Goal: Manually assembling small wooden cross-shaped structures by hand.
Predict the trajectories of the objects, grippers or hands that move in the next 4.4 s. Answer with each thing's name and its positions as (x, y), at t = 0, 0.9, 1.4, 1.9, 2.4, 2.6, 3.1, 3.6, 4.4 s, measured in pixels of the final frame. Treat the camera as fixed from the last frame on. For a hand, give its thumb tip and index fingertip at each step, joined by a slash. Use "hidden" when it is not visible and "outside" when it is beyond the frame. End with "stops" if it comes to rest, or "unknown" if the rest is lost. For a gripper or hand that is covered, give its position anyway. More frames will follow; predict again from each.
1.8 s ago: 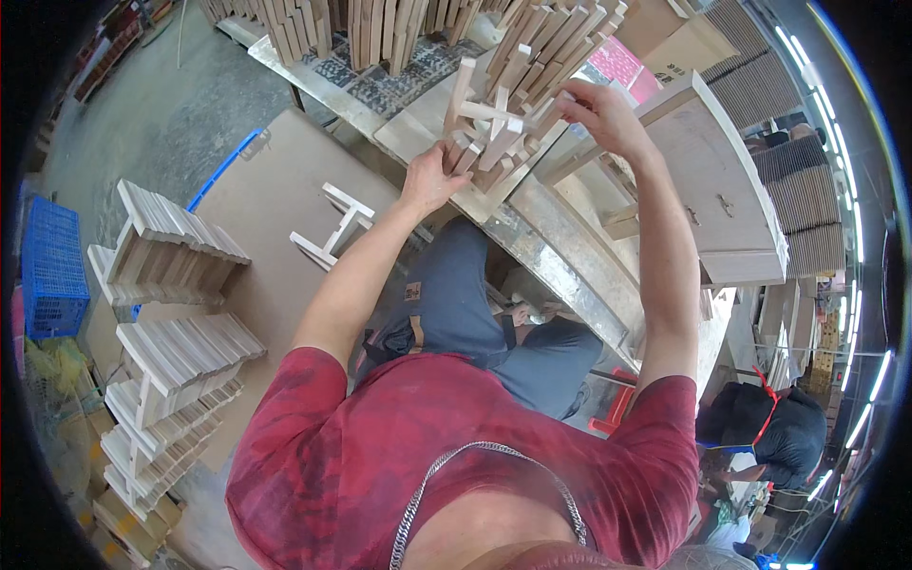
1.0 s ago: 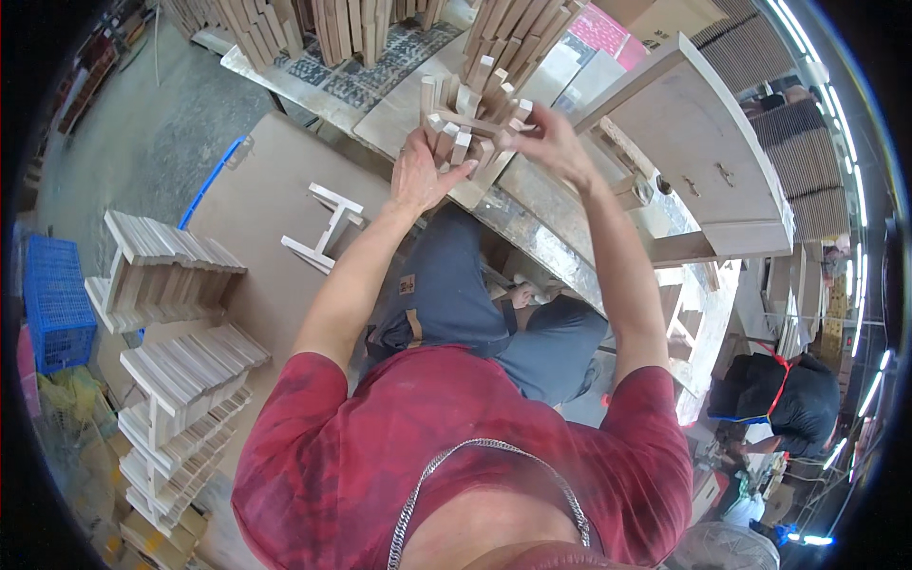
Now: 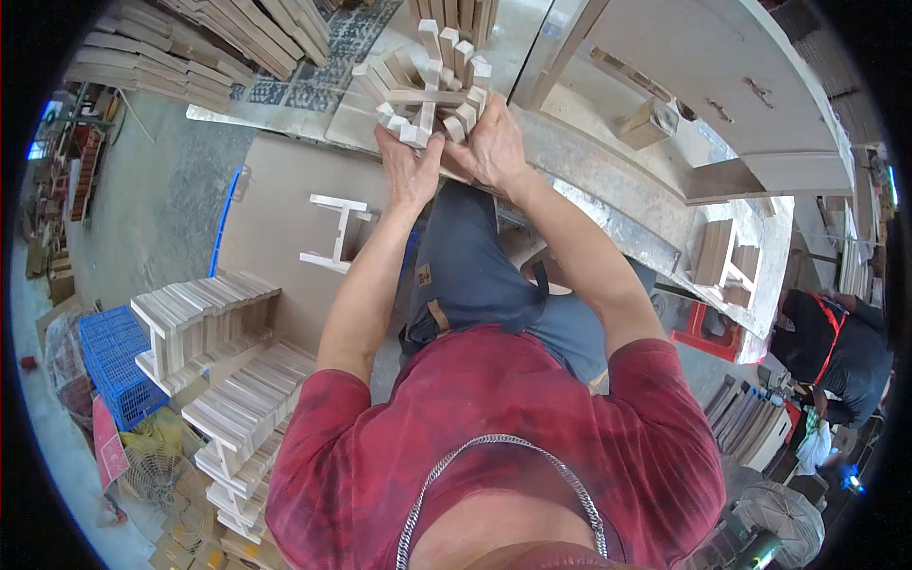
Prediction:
H-shaped wooden frame: (339, 232) (339, 232) (339, 232) (336, 223) (306, 207) (208, 282) (591, 307) (596, 267) (633, 163)
H-shaped wooden frame: (730, 262) (730, 262) (730, 262) (721, 256) (727, 256) (739, 245) (567, 246) (583, 248) (627, 159)
left hand: (437, 133)/(407, 109) (438, 139)/(388, 123) (332, 254)/(314, 254) (332, 241)/(318, 240) (319, 225)/(309, 224) (223, 265)/(226, 264) (550, 316)/(556, 298) (570, 268)/(565, 265) (609, 175)/(590, 162)
right hand: (446, 138)/(481, 100) (483, 171)/(511, 118) (616, 264)/(625, 248) (734, 286)/(740, 273) (741, 283)/(746, 272) (732, 287)/(738, 279) (573, 294)/(575, 266) (589, 280)/(592, 271) (634, 204)/(636, 197)

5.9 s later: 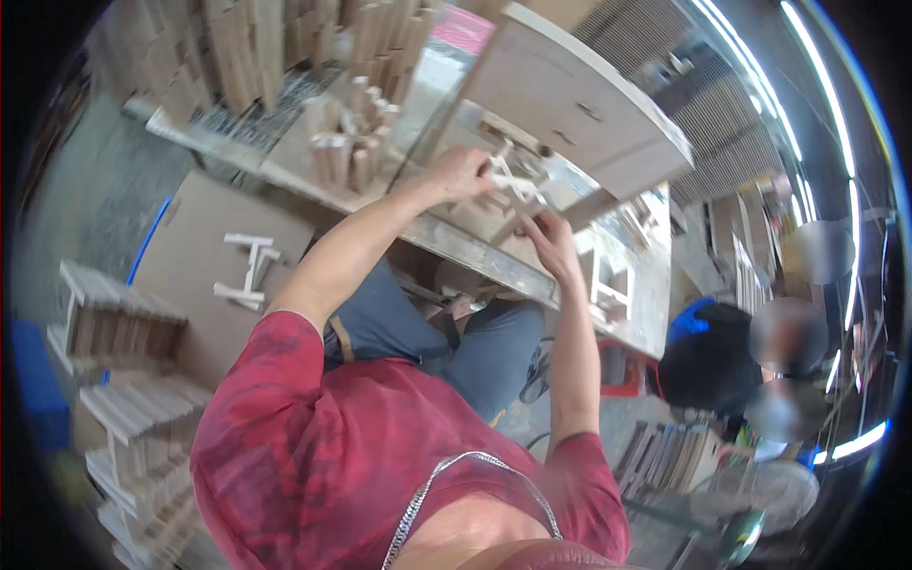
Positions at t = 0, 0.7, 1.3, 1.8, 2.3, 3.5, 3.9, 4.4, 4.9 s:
H-shaped wooden frame: (506, 188) (388, 70) (369, 116) (358, 123) (360, 137) hidden hidden hidden hidden
H-shaped wooden frame: (509, 197) (391, 70) (373, 115) (362, 123) (364, 137) hidden hidden hidden hidden
left hand: (492, 184)/(476, 175) (356, 178)/(311, 148) (354, 177)/(320, 150) (356, 188)/(315, 158) (362, 195)/(324, 161) (361, 186)/(322, 151) (359, 193)/(326, 147) (365, 186)/(335, 152) (351, 183)/(324, 153)
right hand: (521, 224)/(521, 219) (438, 69)/(435, 71) (403, 106)/(410, 110) (394, 93)/(401, 107) (389, 119)/(415, 122) (355, 197)/(409, 148) (353, 193)/(408, 150) (360, 183)/(399, 153) (388, 184)/(403, 161)

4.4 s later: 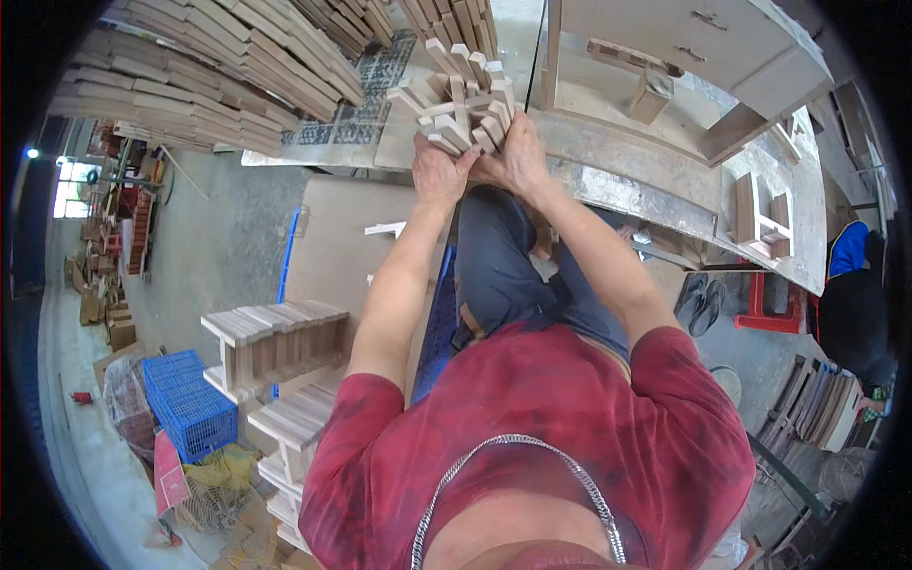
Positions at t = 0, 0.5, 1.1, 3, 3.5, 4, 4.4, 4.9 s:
bundle of nested wooden crosses: (459, 107) (456, 107) (356, 141) outside outside outside outside outside
left hand: (486, 152)/(441, 127) (470, 154)/(430, 132) (385, 199)/(350, 167) outside outside outside outside outside
right hand: (480, 150)/(508, 107) (510, 143)/(517, 113) (457, 2)/outside (456, 7)/outside stops

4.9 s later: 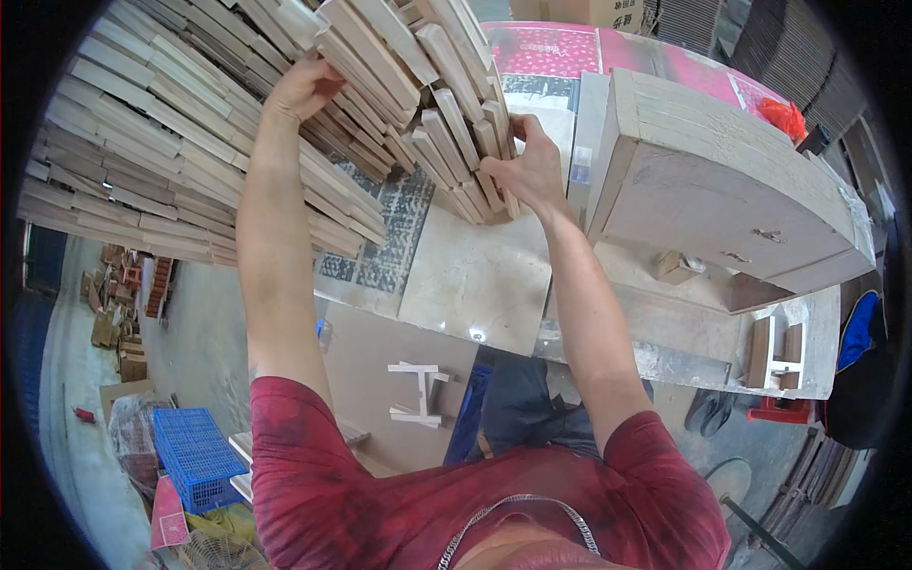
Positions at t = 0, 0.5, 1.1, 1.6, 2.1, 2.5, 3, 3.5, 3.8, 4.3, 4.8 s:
bundle of nested wooden crosses: (399, 50) (391, 47) (389, 49) (391, 45) (394, 50) (399, 64) (392, 72) (379, 85) (380, 116) stops
left hand: (335, 68)/(345, 37) (329, 80)/(343, 44) (347, 65)/(367, 41) (349, 70)/(369, 53) (341, 81)/(386, 65) (356, 102)/(392, 77) (429, 131)/(384, 102) (376, 150)/(386, 117) (441, 179)/(361, 142) (442, 190)/(350, 141) (389, 218)/(350, 152)
right hand: (484, 159)/(506, 123) (487, 164)/(507, 128) (483, 161)/(506, 125) (487, 161)/(510, 123) (479, 166)/(511, 134) (472, 179)/(514, 153) (460, 190)/(508, 165) (432, 246)/(471, 198) (429, 271)/(454, 216) (473, 207)/(496, 150) (435, 225)/(477, 163)

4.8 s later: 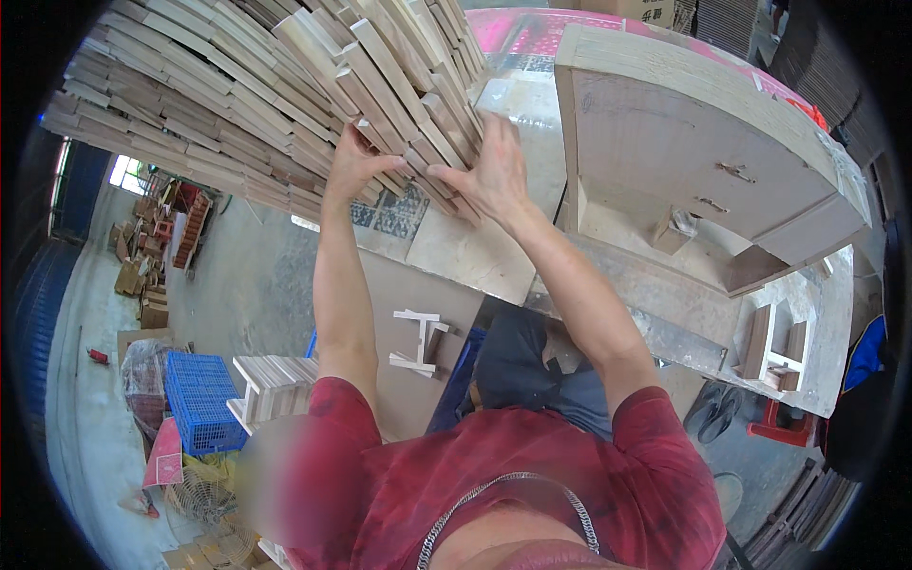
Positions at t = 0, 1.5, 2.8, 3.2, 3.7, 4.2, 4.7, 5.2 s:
bundle of nested wooden crosses: (368, 64) (356, 84) (359, 76) (361, 64) (355, 74) (374, 86) (354, 78) (360, 77)
left hand: (403, 160)/(377, 105) (410, 105)/(280, 77) (361, 140)/(345, 130) (361, 137)/(352, 124) (357, 127)/(340, 107) (356, 133)/(334, 115) (366, 119)/(327, 108) (333, 123)/(338, 101)
right hand: (441, 167)/(481, 118) (432, 175)/(459, 150) (382, 160)/(396, 141) (391, 163)/(414, 137) (388, 127)/(402, 91) (426, 123)/(424, 94) (408, 115)/(412, 105) (431, 119)/(426, 109)

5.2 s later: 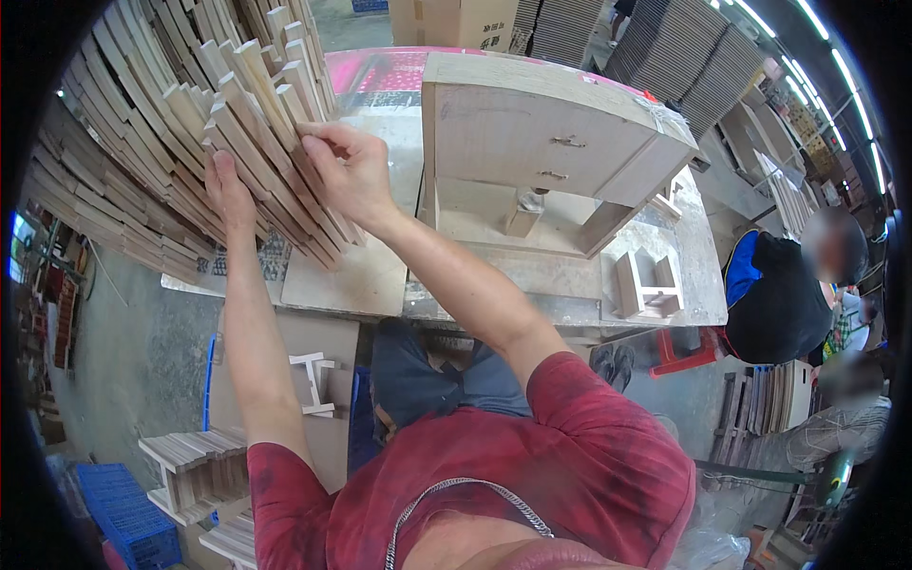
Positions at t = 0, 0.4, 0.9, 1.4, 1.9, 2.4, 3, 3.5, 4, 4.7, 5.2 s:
bundle of nested wooden crosses: (245, 107) (264, 127) (249, 130) (227, 120) (245, 124) stops
left hand: (216, 154)/(216, 136) (299, 179)/(227, 170) (298, 194)/(236, 178) (254, 145)/(192, 142) (241, 195)/(210, 184) (511, 353)/(511, 354) (567, 382)/(560, 385) (574, 362)/(563, 371) (632, 338)/(624, 350) (651, 356)/(656, 344) (552, 365)/(554, 358)
right hand: (313, 139)/(307, 131) (356, 150)/(353, 154) (325, 179)/(338, 158) (268, 108)/(280, 85) (340, 214)/(353, 178) (516, 358)/(529, 326) (560, 387)/(573, 365) (564, 368)/(566, 353) (661, 360)/(646, 352) (700, 376)/(648, 342) (665, 309)/(668, 302)

